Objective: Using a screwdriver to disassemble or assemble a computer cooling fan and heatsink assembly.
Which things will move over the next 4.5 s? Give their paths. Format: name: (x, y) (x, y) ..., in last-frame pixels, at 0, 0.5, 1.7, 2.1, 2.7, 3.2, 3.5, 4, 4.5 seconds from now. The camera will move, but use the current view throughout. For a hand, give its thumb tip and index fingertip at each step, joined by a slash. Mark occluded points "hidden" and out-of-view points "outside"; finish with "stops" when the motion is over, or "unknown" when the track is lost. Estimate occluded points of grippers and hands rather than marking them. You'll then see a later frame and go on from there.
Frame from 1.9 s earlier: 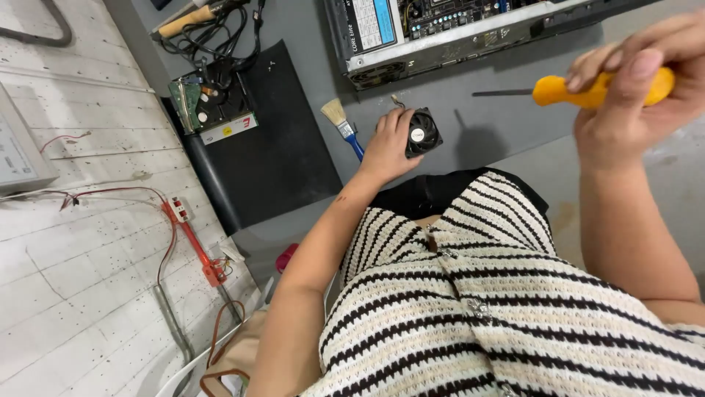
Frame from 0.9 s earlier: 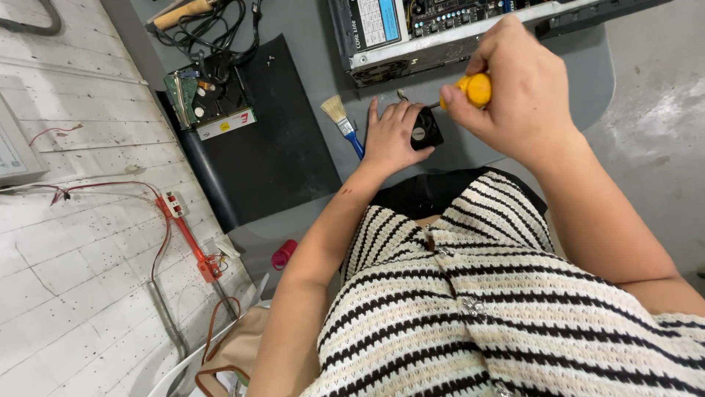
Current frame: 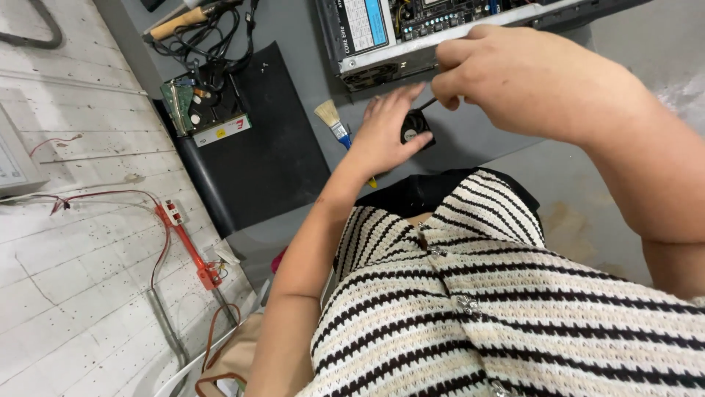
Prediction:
yellow-handled screwdriver: (436, 99) (441, 85) (432, 78) (426, 89) (431, 92) (478, 85) (505, 120) (492, 131) (477, 145)
left hand: (430, 135)/(423, 86) (435, 100)/(442, 84) (445, 89)/(439, 80) (450, 94)/(437, 86) (456, 96)/(445, 87) (444, 138)/(433, 82) (425, 155)/(414, 102) stops
right hand: (487, 90)/(460, 106) (425, 96)/(464, 68) (424, 111)/(435, 32) (458, 69)/(463, 84) (424, 129)/(421, 48) (479, 86)/(509, 41) (513, 121)/(548, 93) (495, 141)/(527, 110) (477, 167)/(494, 132)

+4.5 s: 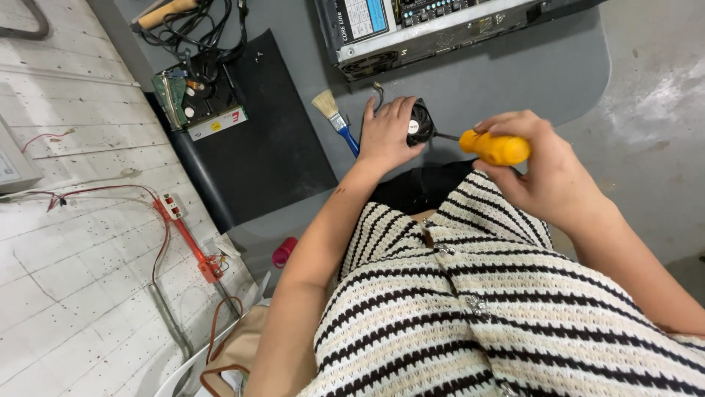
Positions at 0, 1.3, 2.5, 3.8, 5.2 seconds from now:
yellow-handled screwdriver: (480, 143) (456, 155) (449, 151) (456, 147) (453, 116)
black cooling fan: (414, 125) (421, 130) (408, 139) (411, 139) hidden
left hand: (426, 145)/(414, 98) (456, 173)/(457, 97) (427, 160)/(393, 115) (446, 160)/(421, 100) (477, 129)/(467, 106)
right hand: (480, 166)/(498, 131) (474, 175)/(445, 147) (442, 163)/(479, 153) (511, 159)/(469, 173) (489, 115)/(506, 121)

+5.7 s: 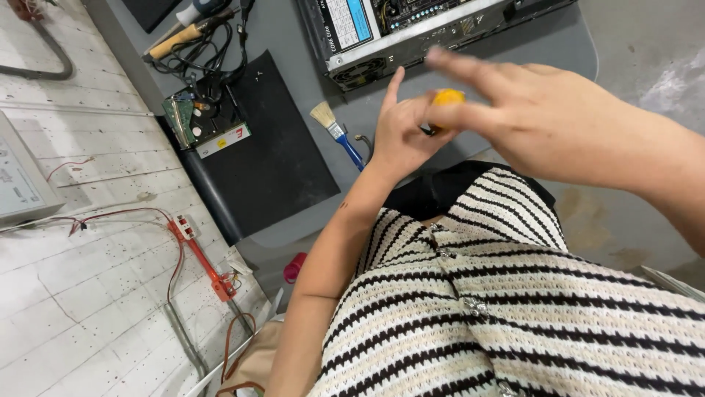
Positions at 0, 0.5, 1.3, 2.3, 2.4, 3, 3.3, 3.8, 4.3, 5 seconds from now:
yellow-handled screwdriver: (443, 109) (528, 73) (452, 98) (442, 92) stops
black cooling fan: hidden (411, 138) (397, 145) (382, 145) (378, 151) (340, 193) (344, 189) (333, 186) (312, 181) (311, 187)
finned metal heatsink: hidden hidden (403, 139) (445, 97) (440, 124) (411, 155) (399, 155) (401, 143) stops
left hand: (458, 120)/(453, 105) (445, 150)/(406, 111) (377, 120)/(396, 108) (358, 127)/(375, 110) (354, 138)/(370, 123) (324, 166)/(339, 153) (328, 166)/(343, 158) (305, 180)/(313, 172) (297, 173)/(279, 171) (354, 125)/(348, 126)
right hand: (506, 118)/(424, 112) (593, 44)/(600, 24) (439, 126)/(453, 80) (454, 87)/(442, 87) (441, 112)/(436, 112) (414, 121)/(426, 139) (413, 133)/(420, 122) (518, 130)/(461, 196) (540, 139)/(477, 188) (401, 148)/(399, 146)

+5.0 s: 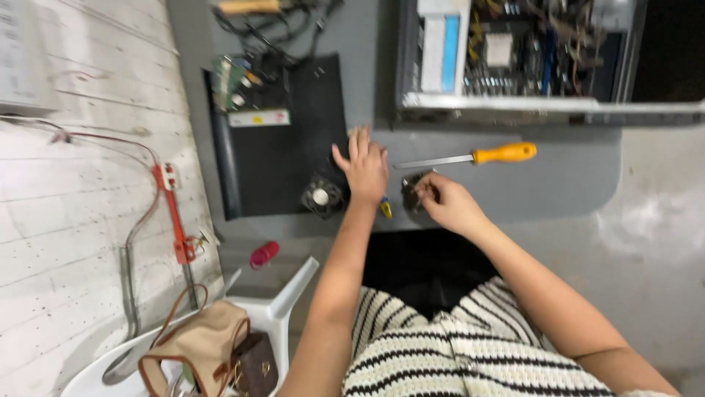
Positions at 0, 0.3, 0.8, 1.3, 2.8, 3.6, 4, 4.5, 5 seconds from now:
finned metal heatsink: (416, 192) (416, 192) (416, 192) (416, 192) (416, 192) (416, 192) (428, 188) (406, 191) (398, 184)
blue-handled paintbrush: (382, 201) (382, 201) (382, 201) (382, 201) outside outside stops
left hand: (383, 153)/(378, 152) (329, 157)/(326, 159) (312, 168)/(310, 165) (298, 166)/(300, 161) outside (421, 229)/(409, 175) (417, 210)/(409, 169) (416, 208)/(378, 178) (397, 234)/(370, 163)
right hand: (422, 195)/(421, 192) (392, 143)/(386, 127) (408, 132)/(403, 116) (333, 165)/(334, 155) (371, 197)/(399, 173) (509, 204)/(512, 166) (489, 204)/(502, 164) (490, 203)/(499, 162) (403, 187)/(409, 171)

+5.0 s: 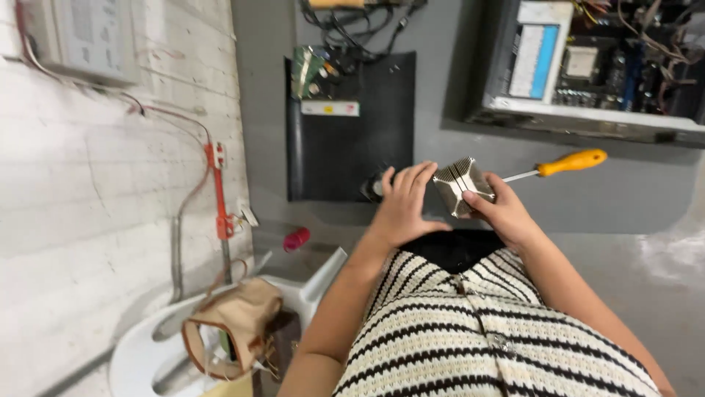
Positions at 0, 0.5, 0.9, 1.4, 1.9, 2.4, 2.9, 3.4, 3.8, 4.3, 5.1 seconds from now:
finned metal heatsink: (463, 187) (452, 188) (448, 181) (464, 177) (481, 186) (459, 177) (486, 174) (474, 180) (466, 185) (465, 184) (458, 191)
metal retention clip with blue lever: (303, 71) (308, 72) (320, 100) (459, 174) (461, 175) (438, 170) (487, 173) (484, 182) (460, 186) (469, 183) (461, 185)
left hand: (451, 234)/(434, 164) (309, 91)/(305, 88) (338, 124)/(335, 124) (464, 197)/(451, 187) (450, 198)/(447, 181) (426, 183)/(441, 176) (474, 198)/(474, 193) (474, 201)/(465, 209) (455, 204)/(447, 218) (463, 203)/(449, 211) (454, 223)/(456, 164)
right hand: (462, 191)/(467, 176) (461, 195)/(464, 190) (456, 199)/(466, 180) (474, 201)/(480, 180) (482, 207)/(500, 187) (465, 198)/(478, 176) (489, 196)/(498, 174) (480, 203)/(489, 178) (473, 207)/(481, 180) (473, 206)/(478, 180) (466, 209)/(468, 184)

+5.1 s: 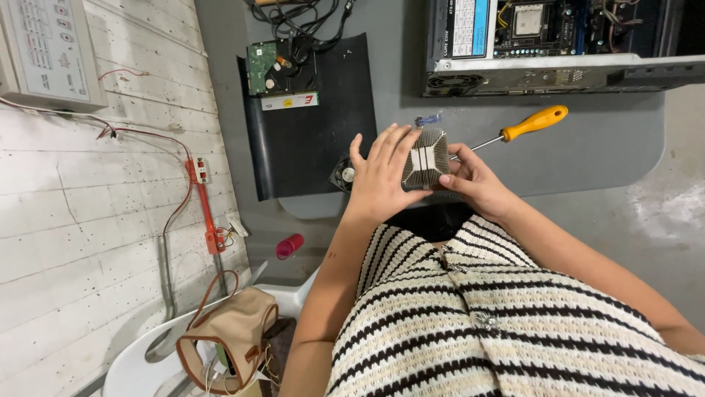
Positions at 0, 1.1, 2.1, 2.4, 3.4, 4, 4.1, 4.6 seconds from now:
yellow-handled screwdriver: (501, 137) (501, 137) (501, 137) (501, 137) (502, 139) (524, 144) stops
finned metal heatsink: (424, 159) (440, 143) (430, 151) (429, 153) (425, 148) (429, 137) stops
metal retention clip with blue lever: (424, 150) (440, 134) (431, 144) (427, 147) (424, 143) (427, 130) stops
left hand: (429, 196)/(419, 131) (435, 172)/(440, 169) (433, 195)/(441, 111) (432, 192)/(439, 119) (427, 174)/(431, 120) (431, 170)/(436, 114) (438, 166)/(430, 114) (433, 160)/(421, 122)
right hand: (438, 178)/(437, 152) (453, 158)/(448, 147) (442, 172)/(442, 147) (441, 171)/(441, 150) (462, 161)/(459, 142) (498, 153)/(498, 147) stops

